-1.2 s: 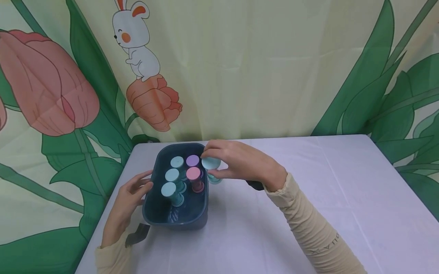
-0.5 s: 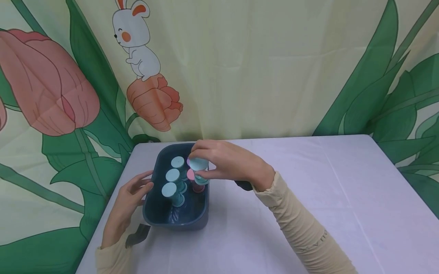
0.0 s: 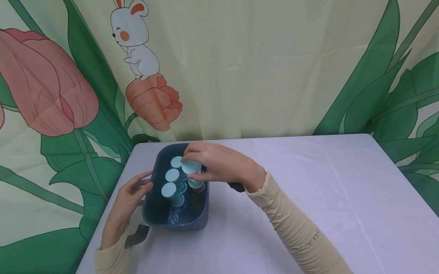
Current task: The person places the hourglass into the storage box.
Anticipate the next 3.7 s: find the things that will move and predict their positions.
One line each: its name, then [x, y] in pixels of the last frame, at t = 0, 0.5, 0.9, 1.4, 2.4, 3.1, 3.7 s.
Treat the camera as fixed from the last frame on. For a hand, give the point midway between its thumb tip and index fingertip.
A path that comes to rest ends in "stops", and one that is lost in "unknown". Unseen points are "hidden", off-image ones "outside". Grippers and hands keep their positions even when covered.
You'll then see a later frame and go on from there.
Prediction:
light blue hourglass: [193, 175] [192, 184] [190, 188] [191, 194] [191, 197] stops
right hand: [189, 173] [186, 183] [185, 188] [184, 193] [184, 201] [185, 196] [195, 188]

